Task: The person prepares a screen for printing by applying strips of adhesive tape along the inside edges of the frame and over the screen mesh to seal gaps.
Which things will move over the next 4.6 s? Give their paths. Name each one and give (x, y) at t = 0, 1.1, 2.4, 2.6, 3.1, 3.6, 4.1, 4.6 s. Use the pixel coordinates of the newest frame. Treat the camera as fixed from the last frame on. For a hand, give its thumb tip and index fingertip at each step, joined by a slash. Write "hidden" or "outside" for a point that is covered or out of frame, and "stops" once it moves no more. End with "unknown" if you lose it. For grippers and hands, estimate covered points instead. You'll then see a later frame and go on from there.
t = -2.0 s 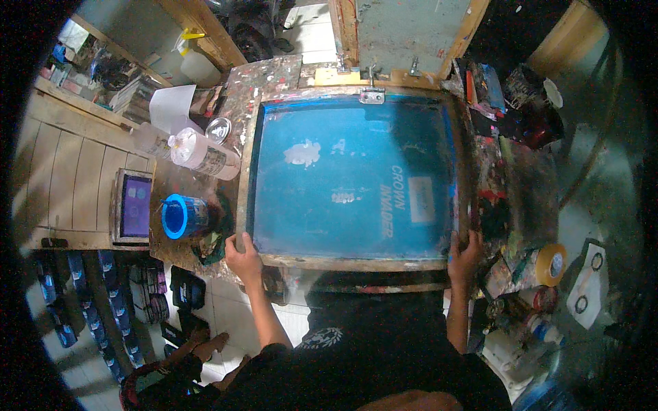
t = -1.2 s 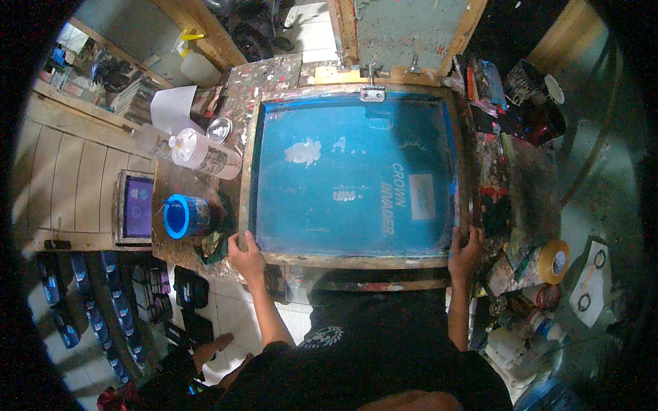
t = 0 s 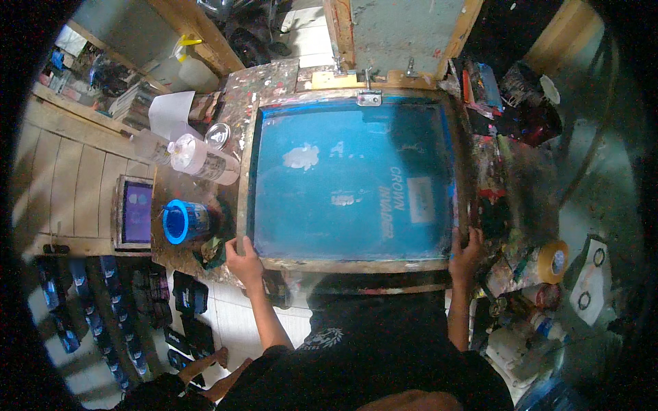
left hand: (244, 237)/(239, 241) (396, 252)/(382, 227) (402, 254)/(381, 226) (406, 258)/(388, 228) unknown
right hand: (458, 230)/(468, 227) (440, 144)/(452, 134) (367, 87)/(365, 79) (370, 77)/(366, 70) (369, 77)/(382, 75) (385, 87)/(402, 87) (443, 145)/(445, 140) (466, 173)/(469, 171)

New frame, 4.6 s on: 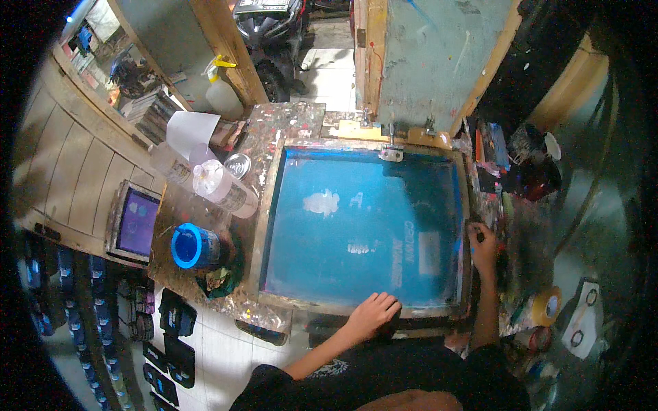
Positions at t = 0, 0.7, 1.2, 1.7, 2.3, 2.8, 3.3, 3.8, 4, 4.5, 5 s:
roll of yellowish clear tape: (546, 307) (546, 307) (546, 307) (546, 307) (546, 307) (546, 307) (546, 307) (540, 301) (544, 304) (470, 294) (362, 317)
left hand: (387, 312)/(397, 302) (385, 315)/(397, 303) (365, 293)/(349, 277) (262, 257)/(246, 267) (262, 256)/(247, 265) (264, 258)/(250, 263) (258, 260)/(249, 257) (368, 256)/(366, 249) (389, 273)/(389, 265) (457, 331)/(471, 320) (383, 342)/(369, 314)
right hand: (471, 227)/(474, 225) (461, 266)/(471, 262) (457, 268)/(472, 260) (457, 268)/(471, 258) (459, 267)/(473, 258) (457, 267)/(472, 257) (470, 277)/(480, 268) (541, 315)/(539, 325) (546, 316)/(547, 323) (485, 301)/(506, 273) (357, 333)/(360, 292)

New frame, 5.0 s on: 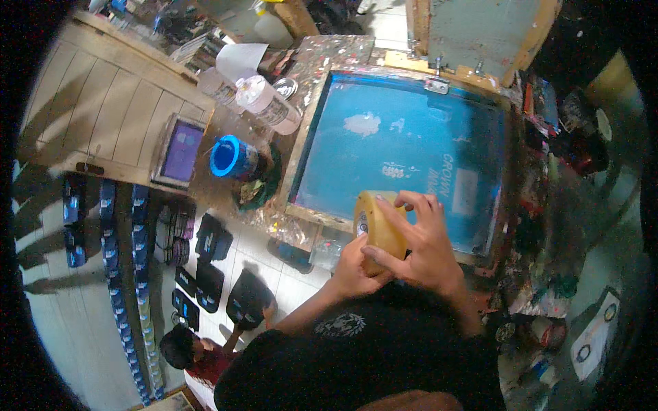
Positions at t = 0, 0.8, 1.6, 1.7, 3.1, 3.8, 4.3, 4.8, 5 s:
roll of yellowish clear tape: (379, 231) (390, 238) (402, 240) (404, 242) (355, 215) stops
left hand: (399, 273)/(391, 238) (333, 205)/(403, 219) (391, 278)/(407, 237) (405, 295)/(409, 235) (364, 249)/(356, 227) (363, 245)/(351, 221) (363, 244)/(350, 221) (363, 247)/(351, 222) (367, 243)/(355, 218)
right hand: (372, 250)/(382, 204) (375, 257)/(381, 222) (404, 248)/(413, 228) (408, 244)/(418, 223) (404, 208)/(405, 200) (392, 209)/(388, 203) (401, 213)/(391, 207) (389, 213)/(389, 202) (394, 209)/(392, 206)

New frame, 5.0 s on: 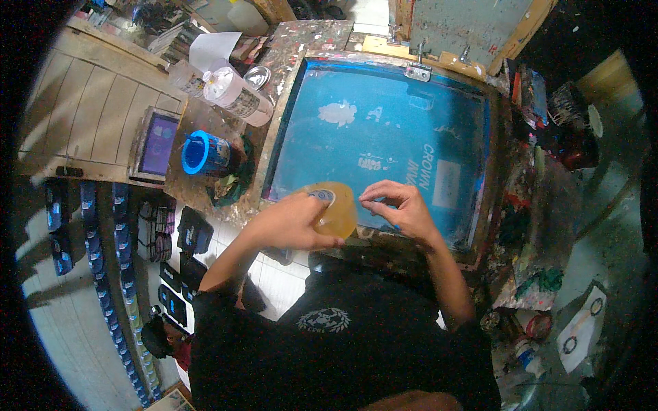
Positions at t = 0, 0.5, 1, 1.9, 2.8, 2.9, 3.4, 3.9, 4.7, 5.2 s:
roll of yellowish clear tape: (324, 212) (312, 210) (317, 208) (215, 210) (329, 82) (327, 86) stops
strip of clear tape: hidden hidden hidden (388, 362) (457, 219) (445, 213) (407, 143) (393, 166) (396, 179) (397, 177)
left hand: (341, 242)/(328, 215) (335, 234)/(311, 211) (335, 222)/(318, 204) (232, 328)/(193, 291) (356, 87)/(358, 76) (357, 91)/(357, 77) (415, 202)/(416, 187) (389, 215)/(388, 215) (390, 219)/(377, 208) (390, 222)/(374, 207)
right hand: (369, 205)/(367, 202) (380, 217)/(371, 209) (367, 175)/(367, 175) (506, 230)/(508, 230) (483, 212)/(467, 193) (476, 191)/(453, 176) (409, 91)/(400, 87) (408, 102)/(400, 101) (408, 107)/(409, 103) (408, 108)/(409, 103)

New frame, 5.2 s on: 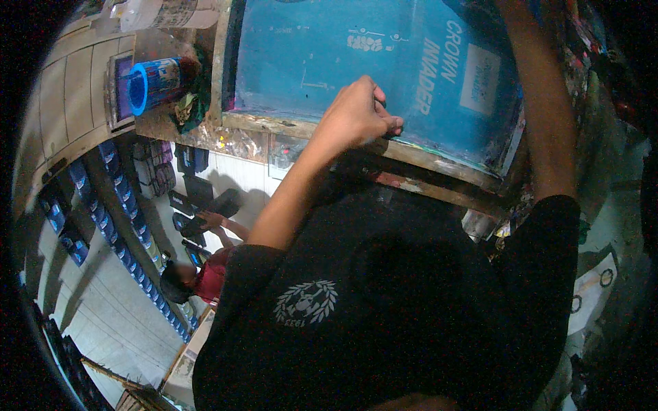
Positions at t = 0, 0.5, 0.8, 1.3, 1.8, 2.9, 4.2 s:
roll of yellowish clear tape: outside outside outside outside outside (226, 158) outside
strip of clear tape: (407, 62) (407, 60) (405, 59) (407, 45) (407, 45) hidden hidden
strip of clear tape: hidden hidden hidden hidden hidden (346, 17) (572, 162)
left hand: (399, 122)/(376, 100) (397, 124)/(373, 95) (389, 121)/(357, 94) (380, 117)/(356, 91) (411, 154)/(398, 143) (243, 112)/(242, 113) outside
right hand: outside outside outside outside outside outside (605, 184)/(609, 162)

